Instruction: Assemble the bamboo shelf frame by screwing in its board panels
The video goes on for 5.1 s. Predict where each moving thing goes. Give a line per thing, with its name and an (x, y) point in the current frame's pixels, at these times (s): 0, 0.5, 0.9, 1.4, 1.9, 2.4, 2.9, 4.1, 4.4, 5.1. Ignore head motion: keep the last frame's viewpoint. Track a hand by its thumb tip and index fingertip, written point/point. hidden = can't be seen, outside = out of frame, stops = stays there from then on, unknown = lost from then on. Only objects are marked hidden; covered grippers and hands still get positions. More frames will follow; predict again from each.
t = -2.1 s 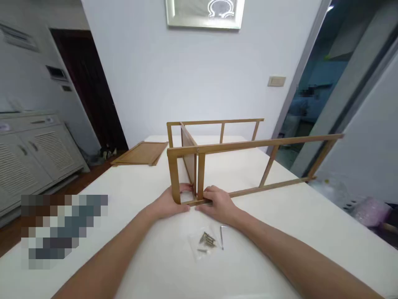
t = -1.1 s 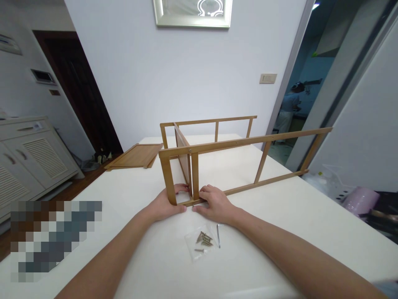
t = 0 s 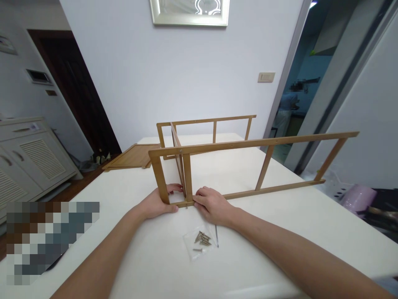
bamboo shelf frame with board panel: (210, 158) (208, 157) (206, 155) (202, 154) (202, 155) (203, 154) (207, 152) stops
left hand: (179, 209)/(183, 191) (179, 207)/(183, 191) (175, 208)/(181, 190) (168, 207)/(175, 192) (168, 205)/(174, 190) (158, 205)/(160, 190) (174, 206)/(175, 212) (177, 203)/(176, 209) stops
right hand: (196, 203)/(193, 204) (196, 201)/(192, 202) (193, 198)/(189, 199) (187, 198)/(182, 198) (188, 196)/(186, 196) (193, 189)/(190, 192) (194, 193)/(191, 193) (192, 194)/(190, 197) stops

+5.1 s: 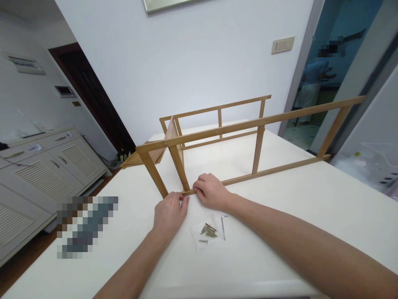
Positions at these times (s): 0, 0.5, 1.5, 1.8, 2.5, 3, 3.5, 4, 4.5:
metal screw: (188, 197) (187, 197) (187, 197) (187, 196) (186, 196) (187, 196) (186, 196) (179, 195) (179, 195)
left hand: (185, 196)/(182, 201) (183, 196)/(182, 201) (183, 196)/(183, 201) (182, 197)/(182, 202) (184, 195)/(183, 200) (181, 197)/(183, 199) (183, 196)/(183, 201) (176, 192)/(178, 194) (171, 196)/(175, 196)
right hand: (197, 188)/(195, 191) (196, 188)/(195, 191) (196, 188)/(195, 190) (196, 188)/(195, 191) (196, 188)/(195, 190) (195, 188)/(193, 190) (195, 188)/(193, 191) (193, 189)/(193, 190) (188, 197)/(186, 198)

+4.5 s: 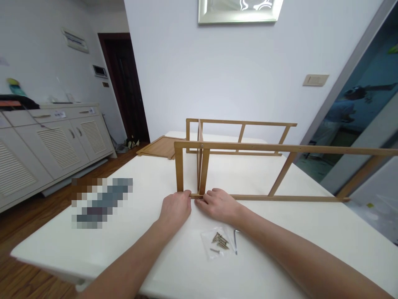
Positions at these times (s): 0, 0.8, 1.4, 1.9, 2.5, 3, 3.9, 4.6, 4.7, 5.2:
bamboo shelf frame with board panel: (230, 154) (230, 153) (230, 153) (228, 153) (229, 154) (231, 154) (230, 154) (244, 158) (248, 158) (251, 155)
metal screw: (196, 197) (196, 197) (196, 197) (196, 197) (192, 193) (199, 193) (254, 203) stops
left hand: (187, 196)/(189, 197) (187, 197)/(189, 200) (188, 196)/(189, 199) (180, 191)/(184, 190) (185, 191)/(185, 192) (190, 192)/(189, 198) (177, 185)/(174, 179) (208, 197)/(209, 201) (216, 198)/(217, 201) (215, 173)/(218, 167)
right hand: (204, 201)/(201, 202) (201, 201)/(201, 203) (202, 198)/(201, 199) (215, 192)/(214, 195) (213, 192)/(213, 195) (213, 191)/(215, 195) (215, 191)/(215, 194) (249, 193)/(245, 195) (254, 193)/(250, 195) (261, 196)/(255, 192)

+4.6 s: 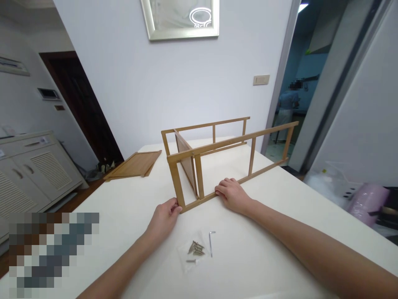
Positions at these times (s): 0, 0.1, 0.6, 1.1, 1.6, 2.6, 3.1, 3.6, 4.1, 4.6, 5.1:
bamboo shelf frame with board panel: (208, 159) (212, 159) (215, 155) (211, 154) (202, 159) (191, 164) (191, 163) (190, 161) stops
left hand: (180, 207)/(182, 210) (187, 206)/(190, 208) (187, 180)/(190, 173) (178, 159)/(176, 157) (162, 168)/(162, 171) (150, 176)/(151, 179) (204, 195)/(205, 198) unknown
right hand: (219, 191)/(217, 194) (224, 190)/(221, 192) (229, 191)/(224, 188) (225, 194)/(219, 194) (230, 194)/(223, 196) (229, 191)/(224, 191) (225, 198)/(222, 202) (223, 200)/(221, 204) (223, 200)/(221, 203) (224, 201)/(222, 204) (225, 201)/(224, 198)

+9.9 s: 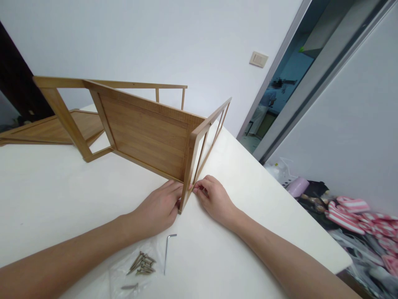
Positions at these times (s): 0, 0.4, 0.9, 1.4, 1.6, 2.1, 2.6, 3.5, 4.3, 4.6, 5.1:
silver Allen key: (166, 252) (166, 252) (166, 252) (166, 252) (166, 252) (166, 252) (166, 252) (166, 252) (170, 253) (189, 227) (197, 219)
left hand: (174, 202)/(195, 187) (174, 202)/(196, 187) (174, 201)/(196, 186) (174, 201)/(197, 185) (174, 201)/(196, 186) (174, 200)/(195, 186) (175, 201)/(196, 188) (175, 199)/(196, 187) (174, 192)/(189, 188) (173, 186)/(183, 186) (172, 186)/(173, 195)
right hand: (197, 188)/(194, 191) (197, 188)/(194, 191) (202, 185)/(197, 184) (198, 190)/(198, 175) (196, 190)/(197, 175) (197, 189)/(196, 172) (200, 188)/(195, 188) (200, 189)/(199, 193) (176, 235)/(176, 238) (197, 219)/(191, 220) (207, 210)/(204, 215)

